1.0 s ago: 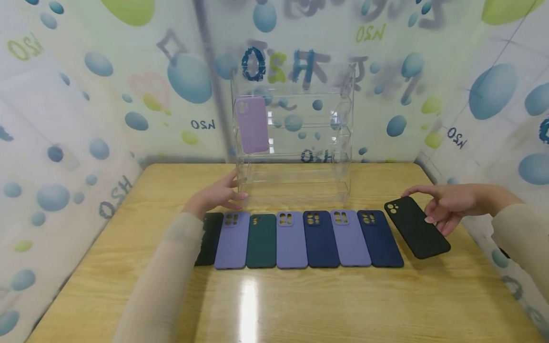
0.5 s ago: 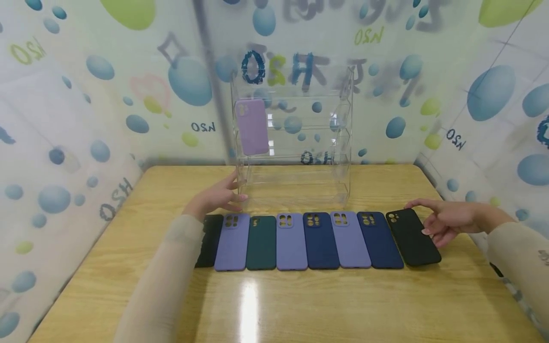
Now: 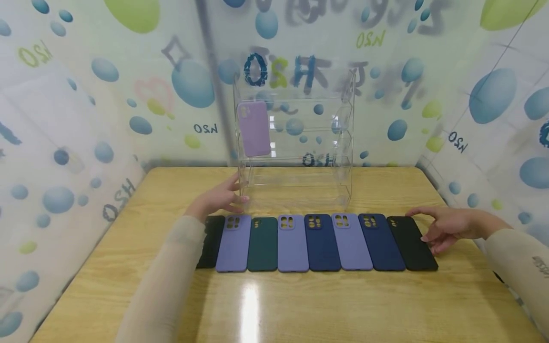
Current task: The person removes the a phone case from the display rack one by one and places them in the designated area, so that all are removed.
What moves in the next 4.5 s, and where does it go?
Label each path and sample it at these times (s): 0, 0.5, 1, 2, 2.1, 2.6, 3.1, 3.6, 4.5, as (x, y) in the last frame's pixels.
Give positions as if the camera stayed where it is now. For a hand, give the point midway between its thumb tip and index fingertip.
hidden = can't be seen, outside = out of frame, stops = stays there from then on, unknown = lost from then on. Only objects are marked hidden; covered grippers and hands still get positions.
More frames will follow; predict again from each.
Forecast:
light pink-purple phone case: (255, 129) (255, 129) (255, 129) (255, 129) (255, 129) (255, 129) (252, 129) (252, 130) (284, 121)
right hand: (411, 227) (410, 220) (390, 179) (295, 130) (289, 120) (266, 106) (255, 114) (250, 117) (289, 99)

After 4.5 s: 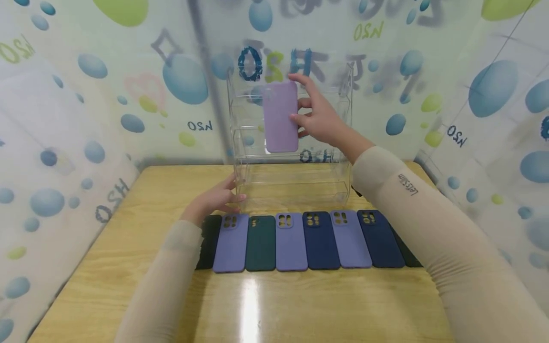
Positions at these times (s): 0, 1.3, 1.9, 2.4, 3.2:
light pink-purple phone case: (280, 117) (436, 186) (441, 221) (441, 232) (442, 240)
right hand: (285, 95) (434, 164) (434, 199) (433, 212) (439, 222)

